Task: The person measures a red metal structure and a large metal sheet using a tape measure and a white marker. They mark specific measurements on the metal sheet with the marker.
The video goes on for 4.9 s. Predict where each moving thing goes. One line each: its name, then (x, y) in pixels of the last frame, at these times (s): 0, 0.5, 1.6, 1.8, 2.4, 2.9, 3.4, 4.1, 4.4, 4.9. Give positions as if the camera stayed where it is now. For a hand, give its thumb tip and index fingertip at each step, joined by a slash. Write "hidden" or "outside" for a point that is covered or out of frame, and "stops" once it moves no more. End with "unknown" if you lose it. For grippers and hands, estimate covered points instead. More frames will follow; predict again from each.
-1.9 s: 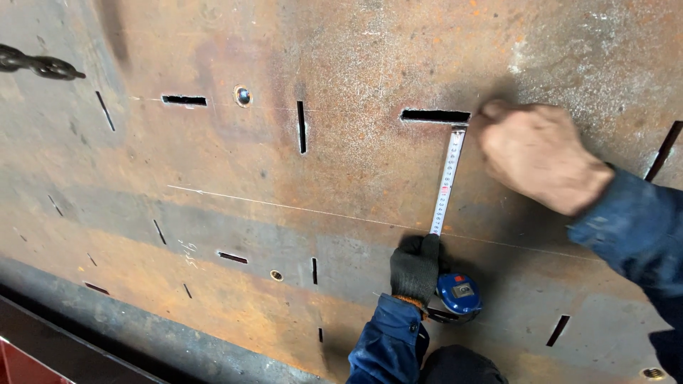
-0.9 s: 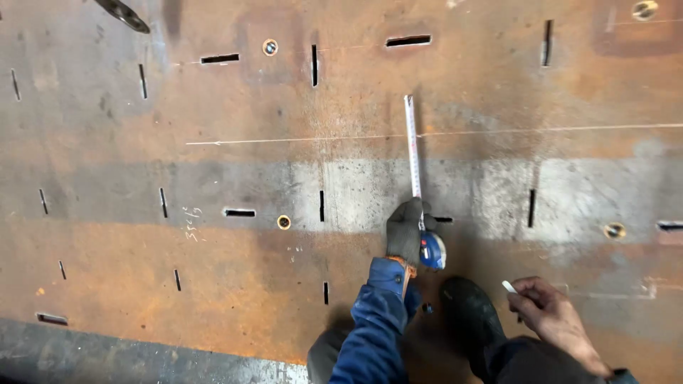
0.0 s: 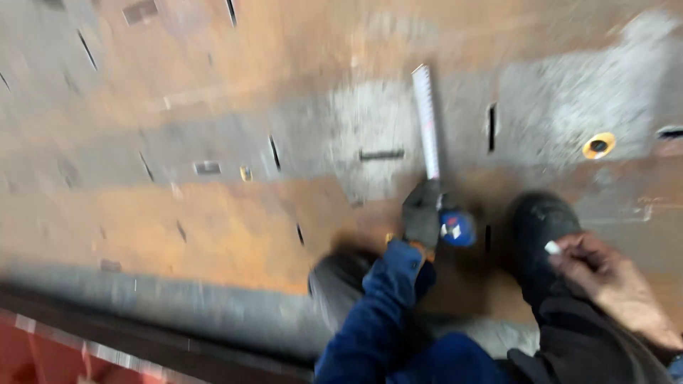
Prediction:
blue tape measure: (456, 227) (384, 217) (371, 178) (371, 128) (373, 113) stops
white marker stick: (554, 249) (540, 246) (377, 96) (383, 97) (393, 84) stops
left hand: (429, 190)/(437, 192) (366, 180)/(375, 182) (349, 140)/(359, 145) (346, 87)/(356, 93) (352, 68)/(361, 78) (352, 69)/(360, 78) (352, 70)/(359, 79) stops
right hand: (557, 262)/(556, 253) (534, 252)/(535, 244) (362, 108)/(367, 111) (369, 102)/(373, 111) (380, 83)/(382, 99) (381, 81)/(383, 99) stops

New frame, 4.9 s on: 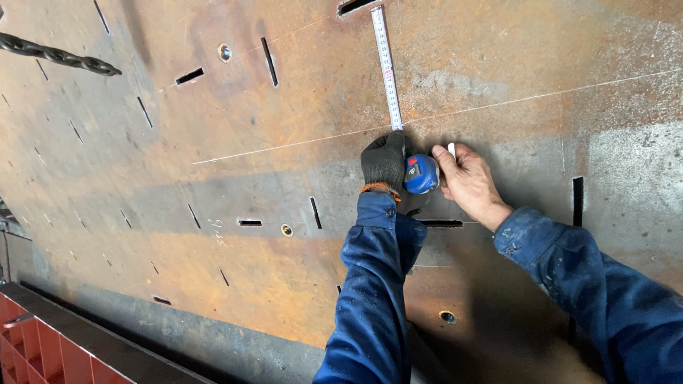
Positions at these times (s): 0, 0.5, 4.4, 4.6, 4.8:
white marker stick: (451, 151) (450, 151) (541, 25) (443, 0) outside
right hand: (438, 149)/(437, 166) (436, 150)/(437, 166) (543, 44)/(522, 24) (471, 13)/outside outside

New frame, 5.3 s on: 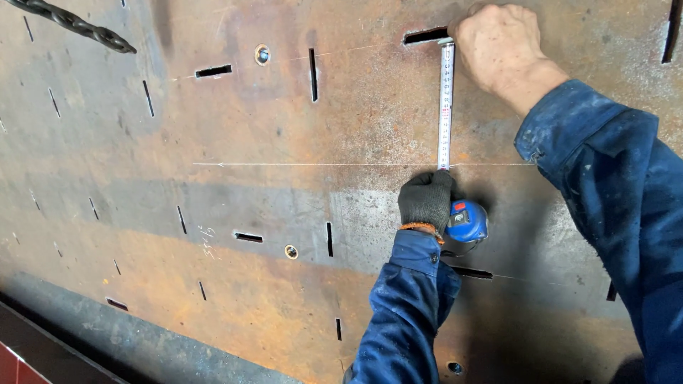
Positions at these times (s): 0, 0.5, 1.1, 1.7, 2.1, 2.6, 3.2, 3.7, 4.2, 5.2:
blue tape measure: (465, 221) (466, 220) (470, 210) (506, 365) outside outside outside outside (462, 359) (464, 358)
white marker stick: (446, 41) (451, 40) (601, 190) (670, 346) (605, 380) outside outside outside outside (448, 207)
left hand: (446, 172)/(451, 183) (446, 172)/(451, 181) (445, 164)/(445, 175) (501, 306)/(505, 306) outside outside outside outside (449, 316)/(457, 314) (462, 343)/(461, 341)
right hand: (468, 49)/(469, 44) (476, 46)/(477, 46) (631, 213)/(649, 196) (660, 358)/(666, 351) outside (670, 374)/(672, 383) outside/(616, 382) outside/(619, 383) (605, 380)/(608, 371) (450, 221)/(459, 215)

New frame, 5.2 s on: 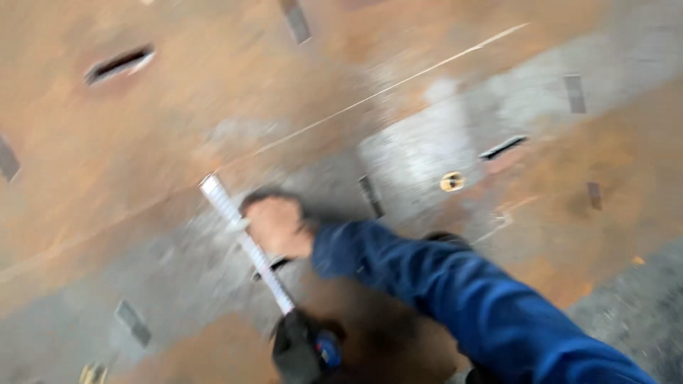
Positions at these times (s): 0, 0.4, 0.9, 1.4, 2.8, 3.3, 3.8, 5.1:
blue tape measure: (326, 348) (318, 317) (316, 330) (314, 329) (318, 321) stops
white marker stick: (240, 224) (248, 227) (258, 230) (260, 226) (269, 277) (276, 273) (275, 275) (270, 278)
left hand: (321, 336)/(321, 335) (296, 277)/(302, 280) (282, 291)/(295, 294) (280, 287)/(295, 295) stops
right hand: (249, 235)/(255, 226) (250, 241)/(258, 232) (253, 236)/(261, 225) (253, 232)/(262, 221) (285, 276)/(275, 272) (294, 273)/(284, 269) (291, 277)/(286, 274) (288, 281)/(286, 276)

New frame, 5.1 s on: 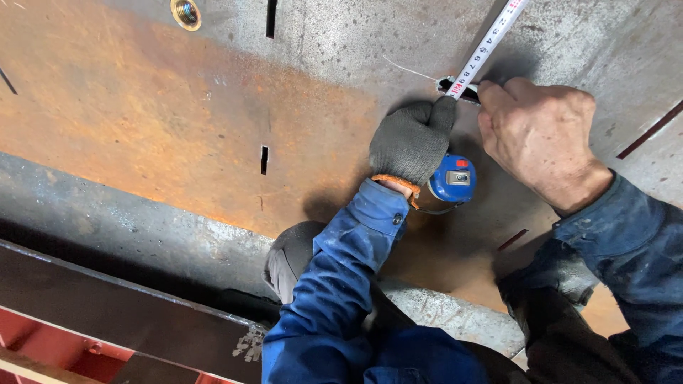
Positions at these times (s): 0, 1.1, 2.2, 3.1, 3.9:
white marker stick: (473, 87) (611, 245) (584, 278) stops
left hand: (451, 101)/(442, 127) (450, 103)/(460, 117) (442, 104)/(457, 114) (438, 106)/(453, 103) (449, 112)/(464, 118)
right hand: (490, 113)/(497, 106) (597, 244)/(605, 231) (565, 264)/(562, 268) (568, 263)/(566, 267) (567, 270)/(569, 262)

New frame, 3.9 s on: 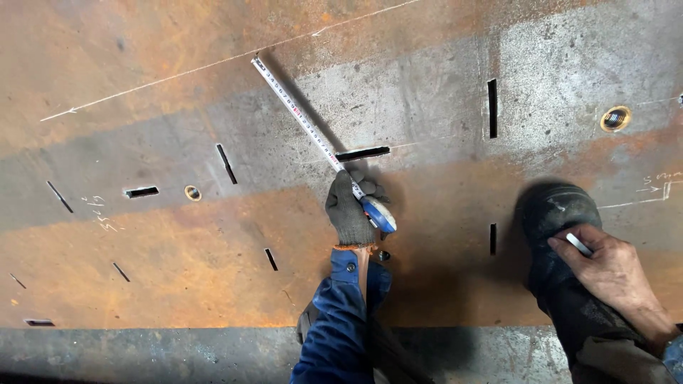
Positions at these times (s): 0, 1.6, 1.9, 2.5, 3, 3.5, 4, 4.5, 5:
blue tape measure: (378, 214) (316, 260) outside outside outside outside outside outside outside
white marker stick: (578, 244) hidden hidden hidden hidden outside outside outside outside
left hand: (342, 176)/(357, 174) (269, 239)/(280, 230) outside outside outside outside outside outside outside

